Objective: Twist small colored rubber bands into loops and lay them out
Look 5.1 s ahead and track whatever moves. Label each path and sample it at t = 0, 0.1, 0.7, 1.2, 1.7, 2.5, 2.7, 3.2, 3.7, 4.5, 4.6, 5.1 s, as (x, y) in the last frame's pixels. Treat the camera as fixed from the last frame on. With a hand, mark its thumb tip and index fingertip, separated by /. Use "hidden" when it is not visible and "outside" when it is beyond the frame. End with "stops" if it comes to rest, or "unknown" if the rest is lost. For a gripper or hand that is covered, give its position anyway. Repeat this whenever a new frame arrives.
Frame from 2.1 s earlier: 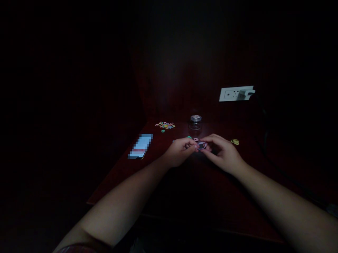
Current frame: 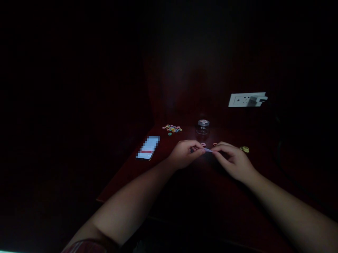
purple rubber band: (208, 150) (208, 150) (207, 152) (208, 152) (208, 154) (208, 152) (207, 152) (207, 153) (208, 150) (210, 155) stops
left hand: (205, 150)/(205, 151) (204, 150)/(204, 152) (205, 153)/(205, 151) (205, 154)/(204, 152) (208, 159)/(205, 156) (207, 155)/(205, 154) (207, 154)/(205, 152) (206, 153)/(205, 151) (207, 152)/(205, 150) (208, 156)/(206, 159) (208, 155)/(205, 159) (209, 158)/(204, 161)
right hand: (213, 152)/(209, 154) (212, 153)/(210, 155) (212, 153)/(211, 153) (212, 152)/(212, 153) (210, 153)/(210, 158) (209, 155)/(211, 159) (210, 156)/(212, 159) (208, 158)/(212, 162) (208, 163)/(207, 149) (210, 155)/(208, 158) (210, 155)/(209, 158) (208, 158)/(205, 156)

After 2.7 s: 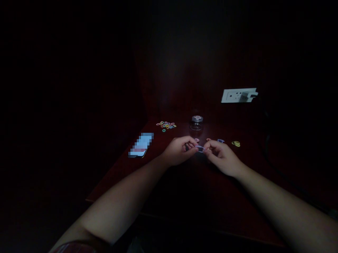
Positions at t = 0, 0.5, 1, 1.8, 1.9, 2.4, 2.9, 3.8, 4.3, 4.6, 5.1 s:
left hand: (199, 150)/(198, 148) (199, 149)/(198, 146) (200, 148)/(198, 146) (201, 151)/(199, 154) (201, 150)/(198, 154) (202, 153)/(197, 156) (200, 153)/(196, 155) (201, 153)/(196, 153) stops
right hand: (203, 151)/(205, 154) (201, 153)/(204, 157) (200, 158)/(200, 144) (202, 150)/(201, 153) (203, 150)/(202, 153) (201, 154)/(198, 152) (204, 151)/(203, 153) (206, 148)/(206, 149) (205, 150)/(207, 152) (204, 152)/(207, 153) (203, 153)/(202, 155)

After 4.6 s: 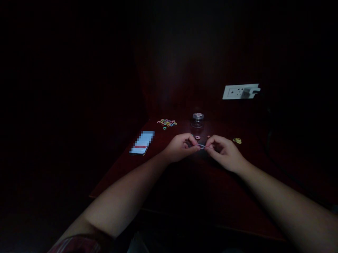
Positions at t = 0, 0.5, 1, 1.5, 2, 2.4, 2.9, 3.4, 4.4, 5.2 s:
left hand: (202, 148)/(196, 147) (203, 150)/(197, 148) (201, 150)/(196, 149) (202, 150)/(195, 148) (202, 151)/(196, 149) (201, 150)/(197, 149) (201, 149)/(198, 151) (201, 151)/(197, 152) (200, 151)/(198, 151) (195, 154)/(194, 153)
right hand: (205, 149)/(207, 150) (203, 150)/(203, 152) (203, 148)/(204, 150) (204, 148)/(205, 149) (201, 153)/(198, 143) (203, 148)/(201, 150) (202, 148)/(200, 151) (205, 146)/(204, 150) (202, 151)/(203, 154) (203, 148)/(204, 153)

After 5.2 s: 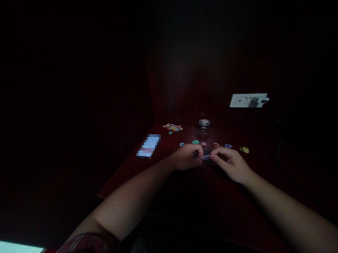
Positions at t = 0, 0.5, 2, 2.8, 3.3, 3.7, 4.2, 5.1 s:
left hand: (202, 162)/(200, 160) (207, 157)/(203, 157) (204, 154)/(203, 151) (207, 154)/(204, 154) (207, 157)/(206, 157) (208, 157)/(205, 158) (208, 158)/(205, 159) (207, 156)/(205, 156)
right hand: (210, 156)/(211, 161) (211, 155)/(211, 160) (211, 155)/(211, 159) (210, 158)/(209, 153) (208, 160)/(206, 154) (209, 158)/(206, 153) (210, 157)/(209, 159) (210, 156)/(211, 160)

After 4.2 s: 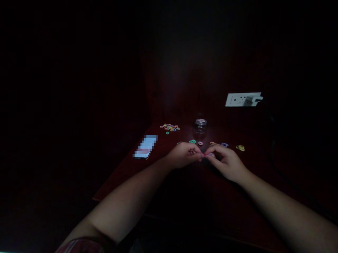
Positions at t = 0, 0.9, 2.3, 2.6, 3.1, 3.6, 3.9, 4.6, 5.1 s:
left hand: (204, 157)/(202, 158) (203, 155)/(201, 155) (203, 155)/(201, 155) (201, 153)/(199, 153) (201, 154)/(199, 154) (199, 151)/(197, 151) (199, 150)/(198, 150) (204, 157)/(201, 157) (201, 156)/(198, 154)

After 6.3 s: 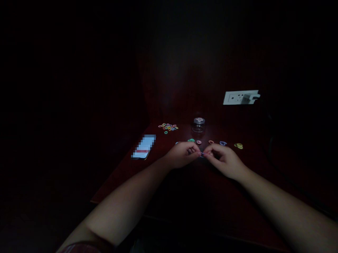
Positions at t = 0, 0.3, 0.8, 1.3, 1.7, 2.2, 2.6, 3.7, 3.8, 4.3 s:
purple rubber band: (202, 154) (202, 153) (201, 155) (203, 153) (218, 141) (222, 143) stops
left hand: (201, 155)/(200, 156) (201, 153)/(199, 153) (201, 155)/(198, 154) (202, 158)/(198, 158) (200, 157)/(198, 157) (200, 157)/(198, 157) (200, 157)/(198, 157) (167, 138)/(167, 137) (168, 141)/(169, 140) (171, 138)/(169, 135)
right hand: (205, 155)/(204, 157) (206, 153)/(205, 156) (204, 157)/(205, 159) (205, 154)/(206, 156) (219, 141)/(218, 143) (226, 141)/(226, 142) (223, 144)/(224, 145) (217, 146)/(217, 149) (211, 154)/(216, 159) (204, 166)/(214, 170)

